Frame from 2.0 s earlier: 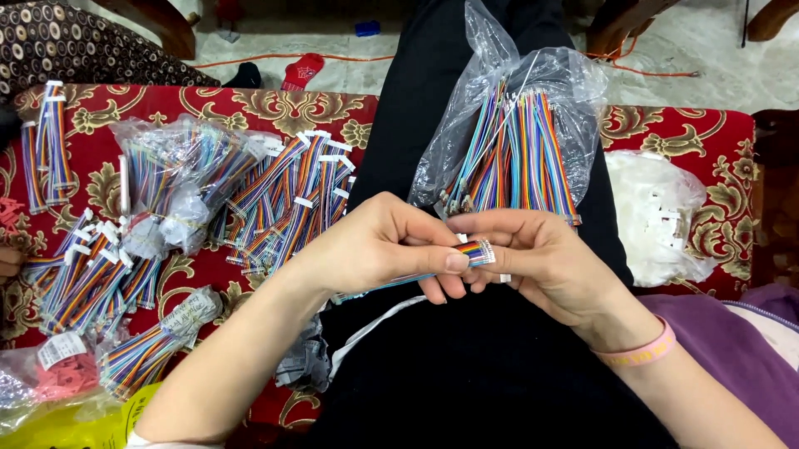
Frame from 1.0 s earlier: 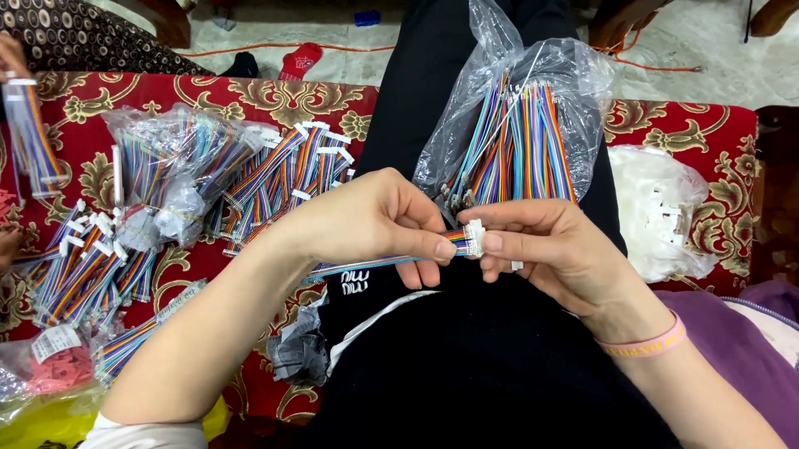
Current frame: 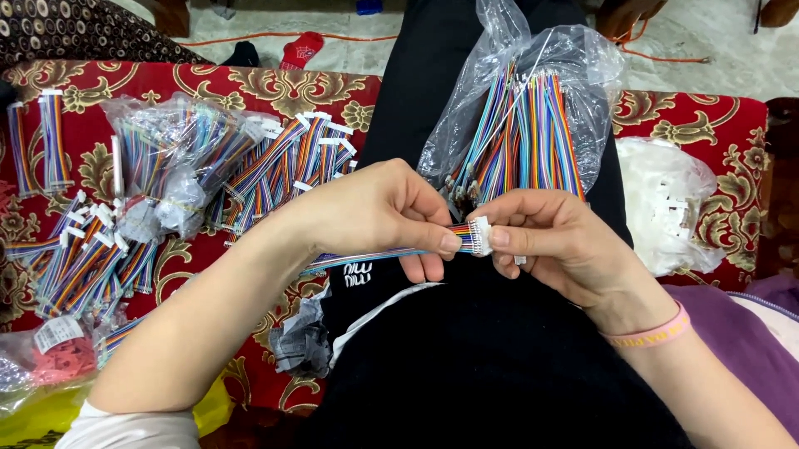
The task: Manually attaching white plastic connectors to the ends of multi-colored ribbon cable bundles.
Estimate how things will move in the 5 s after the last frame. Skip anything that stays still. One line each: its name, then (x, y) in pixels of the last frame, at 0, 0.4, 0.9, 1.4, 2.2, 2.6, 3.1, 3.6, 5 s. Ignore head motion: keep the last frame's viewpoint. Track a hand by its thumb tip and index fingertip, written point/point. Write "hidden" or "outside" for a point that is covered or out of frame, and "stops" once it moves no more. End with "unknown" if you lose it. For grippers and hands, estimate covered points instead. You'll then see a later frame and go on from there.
rainbow ribbon cable: (390, 253) (389, 255) (405, 245) (404, 245) (421, 229) (425, 229) (338, 187) hidden (318, 207)
white plastic connector: (481, 236) (477, 234) (479, 222) (478, 226) (475, 224) (474, 219) (363, 148) hidden (335, 162)
left hand: (459, 249)/(444, 263) (457, 247)/(448, 260) (467, 239)/(447, 258) (458, 240)/(447, 261) (449, 234)/(422, 249) (463, 232)/(443, 255) (355, 169)/(361, 168) (387, 177)/(389, 140) (538, 196)/(530, 194)
right hand: (492, 240)/(474, 224) (484, 237)/(475, 218) (479, 226)/(476, 216) (478, 233)/(476, 225) (477, 224)/(474, 215) (476, 221)/(471, 215) (656, 143)/(654, 148) (617, 187)/(657, 178) (583, 180)/(564, 197)

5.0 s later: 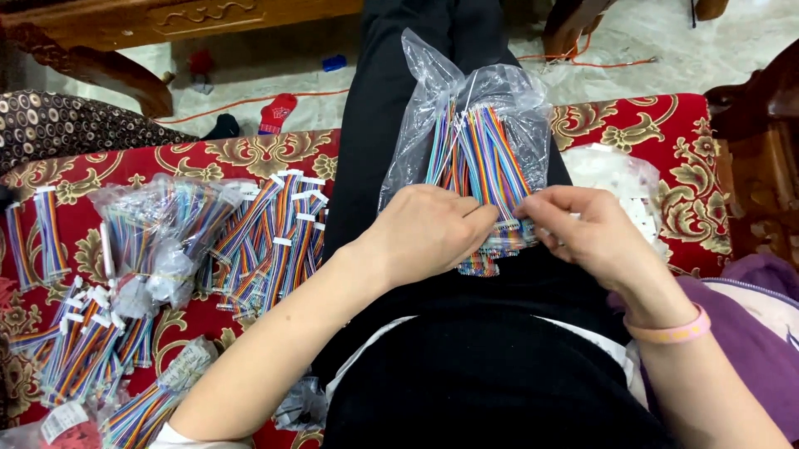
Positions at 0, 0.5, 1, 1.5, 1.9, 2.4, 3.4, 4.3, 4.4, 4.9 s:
rainbow ribbon cable: (502, 168) (503, 200) (453, 191) (420, 200) (390, 211) (385, 288) (382, 292) (384, 295) stops
handful of white plastic connectors: hidden (570, 274) (511, 287) (502, 276) (484, 286) (487, 247) (482, 259) (480, 262) hidden hidden
left hand: (484, 221)/(477, 221) (481, 227)/(493, 209) (461, 269)/(480, 250) (448, 254)/(467, 246) (371, 157)/(402, 139) (438, 252)/(443, 263) (426, 255)/(436, 259) (426, 258)/(434, 266) stops
right hand: (527, 199)/(515, 216) (526, 249)/(535, 271) (459, 285)/(465, 308) (449, 285)/(465, 304) (434, 293)/(423, 296) (448, 206)/(443, 234) (439, 216)/(468, 254) (440, 216)/(468, 257) (437, 221)/(464, 263) (432, 226)/(451, 256)

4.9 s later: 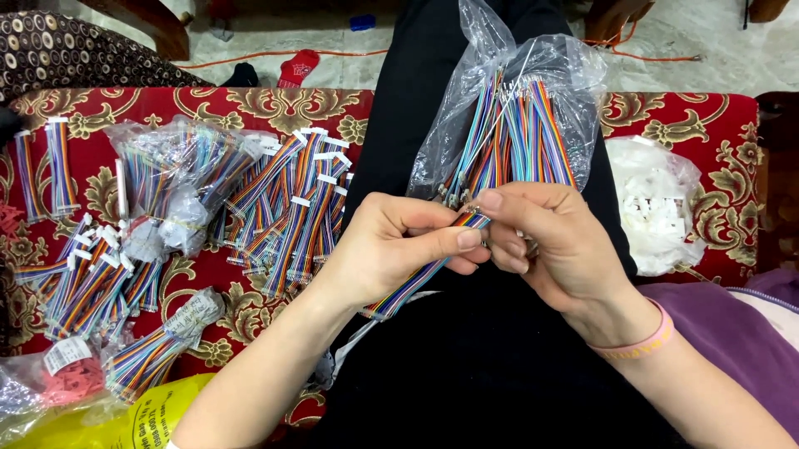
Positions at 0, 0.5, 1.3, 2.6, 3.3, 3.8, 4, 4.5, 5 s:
rainbow ribbon cable: (424, 269) (421, 269) (452, 250) (450, 250) (441, 250) (433, 242) (431, 243) (425, 240) (415, 237)
handful of white plastic connectors: hidden hidden hidden hidden (567, 205) (538, 214) (535, 226) (532, 222) (528, 226)
left hand: (475, 239)/(485, 244) (474, 239)/(482, 246) (483, 271)/(512, 251) (426, 336)/(383, 305) (498, 205)/(504, 222) (483, 205)/(487, 221) (483, 202)/(489, 214) (472, 202)/(482, 209) (459, 193)/(469, 202)
right hand: (483, 199)/(499, 234) (483, 199)/(509, 234) (503, 186)/(490, 200) (492, 185)/(478, 192) (502, 179)/(484, 188) (528, 183)/(474, 167) (512, 189)/(479, 180) (508, 186)/(496, 184) (503, 202)/(496, 184)

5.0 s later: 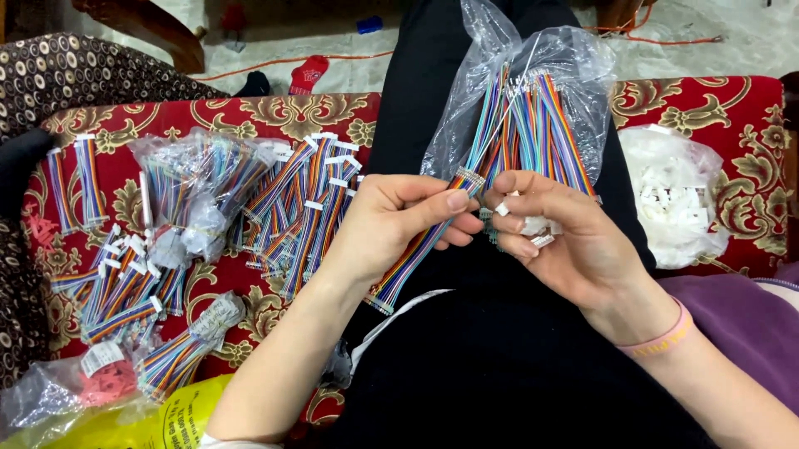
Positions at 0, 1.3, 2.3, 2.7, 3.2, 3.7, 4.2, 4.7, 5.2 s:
rainbow ribbon cable: (422, 243) (414, 287) (396, 279) (394, 280) (409, 267) (419, 269) (427, 242) (427, 242) (436, 245)
handful of white plastic connectors: (534, 228) (535, 231) (531, 238) (526, 240) (519, 240) (513, 248) (519, 233) stops
white plastic connector: (503, 207) (481, 242) (479, 254) (473, 252) (469, 238) (466, 245) (469, 228) stops
left hand: (464, 199)/(475, 207) (475, 279)/(480, 287) (460, 272)/(457, 283) (460, 268)/(451, 282) (466, 261)/(455, 282) (453, 255)/(438, 289) (454, 245)/(422, 259) (453, 248)/(429, 262) (462, 244)/(445, 251)
right hand: (508, 206)/(501, 187) (493, 249)/(478, 242) (489, 257)/(475, 248) (476, 250)/(471, 244) (470, 245)/(468, 244) (465, 249)/(464, 250) (472, 232)/(467, 223) stops

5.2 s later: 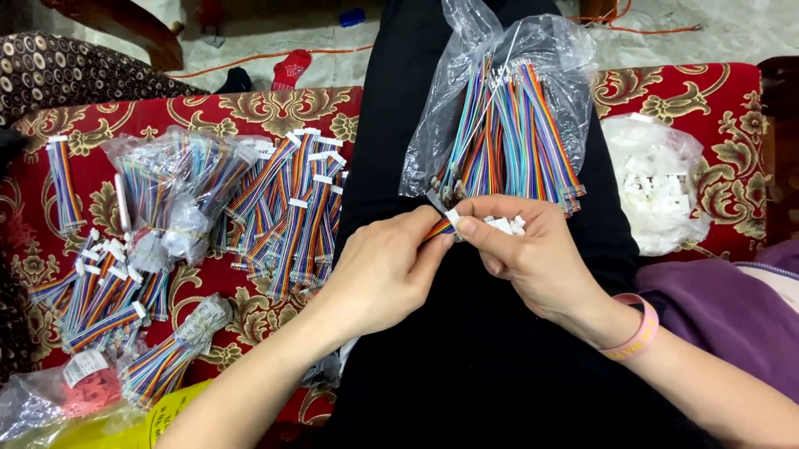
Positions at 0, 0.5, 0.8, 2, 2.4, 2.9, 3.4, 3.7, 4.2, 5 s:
rainbow ribbon cable: (422, 241) (406, 251) (384, 294) hidden hidden hidden hidden hidden hidden hidden
rainbow ribbon cable: hidden hidden hidden hidden (549, 152) (529, 178) (509, 145) (474, 168) (442, 170) (427, 251)
handful of white plastic connectors: (504, 226) (508, 238) (504, 245) hidden hidden (592, 279) (570, 254) (551, 263) (539, 260) (563, 189)
white plastic connector: (453, 221) (453, 229) (447, 236) hidden hidden hidden hidden hidden hidden hidden
left hand: (448, 239)/(431, 247) (424, 243)/(419, 248) (419, 243)/(414, 263) (388, 178)/(388, 148) (501, 206)/(509, 200) (530, 218)/(509, 240) (528, 235)/(540, 245) (499, 180)/(520, 171) (430, 119)/(458, 115) (492, 206)/(496, 218)
right hand: (460, 223)/(453, 219) (462, 234)/(442, 221) (450, 244)/(441, 242) (582, 182)/(576, 193) (590, 183)/(592, 202) (560, 230)/(498, 260) (511, 243)/(543, 294) (495, 253)/(496, 282) (480, 257)/(456, 260) (493, 166)/(492, 209)

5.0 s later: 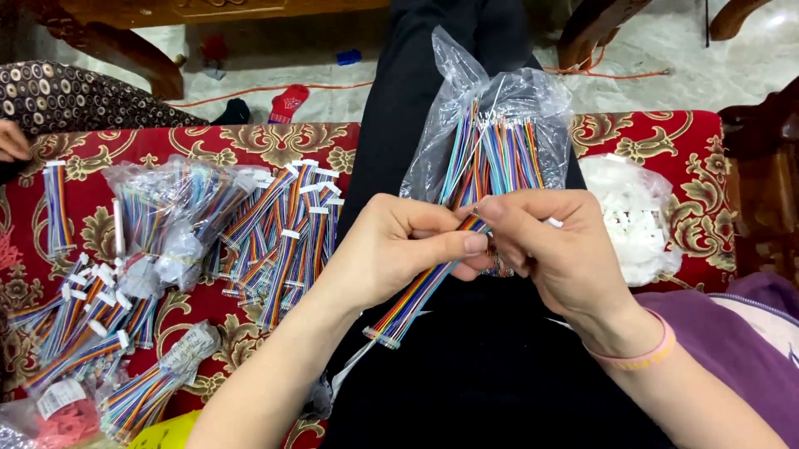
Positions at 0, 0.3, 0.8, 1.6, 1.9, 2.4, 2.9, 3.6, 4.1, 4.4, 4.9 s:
rainbow ribbon cable: (424, 282) (427, 275) (392, 239) (402, 289) (398, 291) (397, 300) (402, 300) (387, 307) (380, 306) stops
handful of white plastic connectors: (549, 227) (527, 245) (510, 241) (500, 280) (497, 275) (502, 258) (503, 267) (516, 270) (514, 270) stops
white plastic connector: hidden hidden hidden hidden hidden hidden (451, 253) (467, 267) (464, 267) (462, 270) (462, 275)
left hand: (485, 241)/(489, 251) (473, 235)/(485, 239) (406, 191)/(422, 193) (448, 262)/(460, 268) (447, 265)/(461, 265) (447, 282)/(459, 283) (454, 281)/(467, 282) (441, 294)/(448, 303) (440, 292)/(445, 300) (443, 291)/(443, 301) (442, 295)/(438, 305)
right hand: (486, 204)/(485, 243) (501, 188)/(519, 264) (502, 220)/(483, 212) (466, 245)/(434, 244) (461, 257)/(443, 259) (462, 262)/(447, 254) (468, 264)/(442, 246) (474, 273)/(457, 264) (469, 272)/(454, 261) (470, 275)/(454, 264) (467, 277)/(450, 267)

